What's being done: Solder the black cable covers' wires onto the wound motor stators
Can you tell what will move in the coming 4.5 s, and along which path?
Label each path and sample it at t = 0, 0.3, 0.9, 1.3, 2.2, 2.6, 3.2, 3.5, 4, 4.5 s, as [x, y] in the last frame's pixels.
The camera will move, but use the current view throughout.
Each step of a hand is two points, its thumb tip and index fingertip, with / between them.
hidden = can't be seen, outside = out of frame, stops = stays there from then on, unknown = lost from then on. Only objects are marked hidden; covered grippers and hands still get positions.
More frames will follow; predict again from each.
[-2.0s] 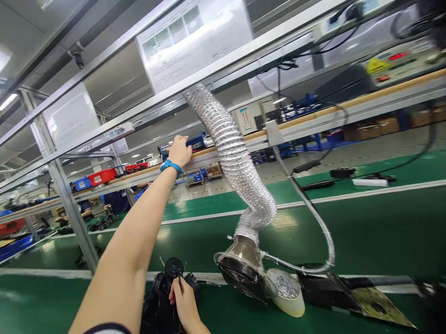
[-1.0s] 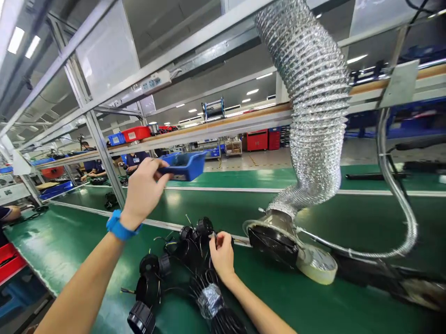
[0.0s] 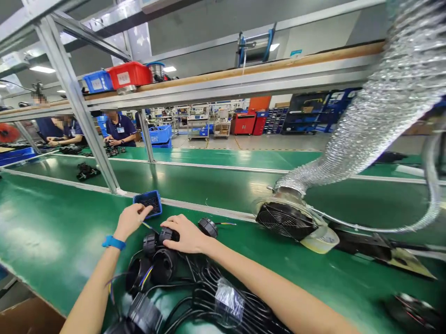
black round cable cover: [208, 227] [203, 226] [192, 222] [181, 225] stops
left hand: [150, 208]/[144, 215] [154, 200]/[151, 200] [154, 199]/[154, 201] [154, 195]/[155, 196] [160, 190]/[158, 192] [178, 199]/[173, 199] [179, 201]/[175, 202] stops
right hand: [165, 245]/[160, 227] [184, 219]/[187, 215] [194, 209]/[192, 211] [181, 204]/[179, 210] [183, 207]/[181, 214] [184, 206]/[182, 214] [184, 206]/[180, 213] stops

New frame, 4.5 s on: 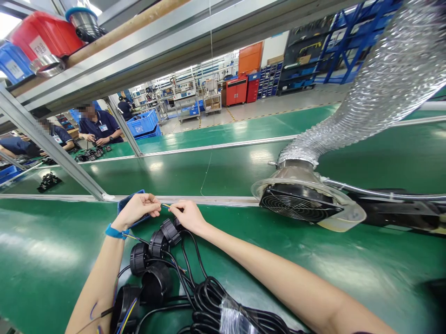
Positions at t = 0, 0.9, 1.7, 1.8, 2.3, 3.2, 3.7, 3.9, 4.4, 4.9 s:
black round cable cover: [171, 232] [172, 231] [172, 231] [173, 230] [169, 230] [171, 231] [171, 233] [173, 231] [176, 228] [202, 222]
left hand: [163, 205]/[160, 207] [163, 195]/[161, 196] [166, 197]/[163, 196] [166, 197]/[164, 196] [167, 200]/[164, 205] [165, 195]/[162, 197] [169, 199]/[168, 201] unknown
right hand: [172, 208]/[167, 213] [172, 205]/[172, 216] [172, 205]/[173, 216] [172, 205]/[173, 216] [169, 206]/[170, 215] [171, 206]/[172, 216] [173, 207]/[171, 215] [172, 207]/[169, 209] [174, 210]/[173, 214] [196, 191]/[199, 195]

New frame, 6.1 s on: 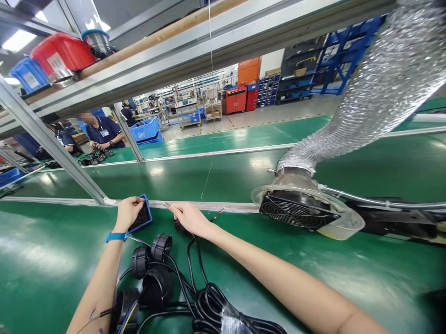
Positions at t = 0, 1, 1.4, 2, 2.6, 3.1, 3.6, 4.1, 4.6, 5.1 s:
left hand: [143, 201]/[144, 202] [162, 202]/[162, 190] [161, 202]/[161, 191] [162, 204]/[163, 194] [163, 205]/[163, 193] [161, 202]/[160, 190] [161, 202]/[160, 191] [163, 205]/[162, 196] unknown
right hand: [170, 207]/[174, 221] [171, 207]/[169, 211] [171, 207]/[169, 212] [171, 208]/[169, 214] [170, 207]/[169, 214] [171, 207]/[170, 215] [171, 208]/[170, 215] [171, 210]/[168, 215] [171, 217]/[172, 218] [173, 208]/[170, 213]

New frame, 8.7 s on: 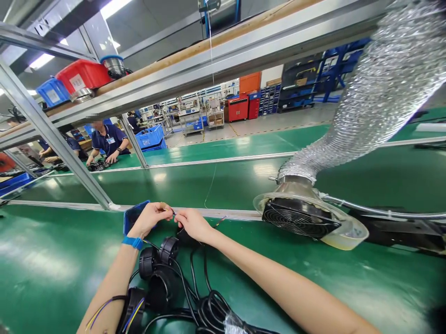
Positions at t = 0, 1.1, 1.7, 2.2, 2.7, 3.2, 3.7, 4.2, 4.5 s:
black round cable cover: [185, 236] [224, 232] [214, 221] stops
black round cable cover: [169, 250] [169, 250] [179, 245] [187, 240] stops
left hand: [174, 213]/[172, 214] [147, 218]/[144, 220] unknown
right hand: [178, 215]/[177, 226] [209, 210]/[211, 215] unknown

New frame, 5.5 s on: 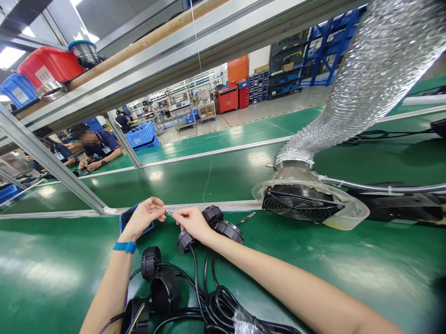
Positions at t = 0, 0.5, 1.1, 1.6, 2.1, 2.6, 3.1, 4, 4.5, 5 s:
black round cable cover: [185, 241] [185, 241] [184, 243] [190, 237] [185, 239] [184, 242] [182, 243] [206, 237] hidden hidden
left hand: [168, 209]/[164, 205] [169, 211]/[165, 206] [169, 211]/[167, 212] [171, 206]/[169, 204] [168, 205]/[166, 201] [171, 208]/[170, 203] [171, 212]/[169, 211] [145, 210]/[144, 214] unknown
right hand: [172, 214]/[176, 225] [172, 213]/[176, 223] [173, 218]/[171, 221] [175, 213]/[175, 223] [173, 214]/[176, 224] [173, 216]/[172, 225] [175, 223]/[175, 228] [193, 218]/[196, 220] unknown

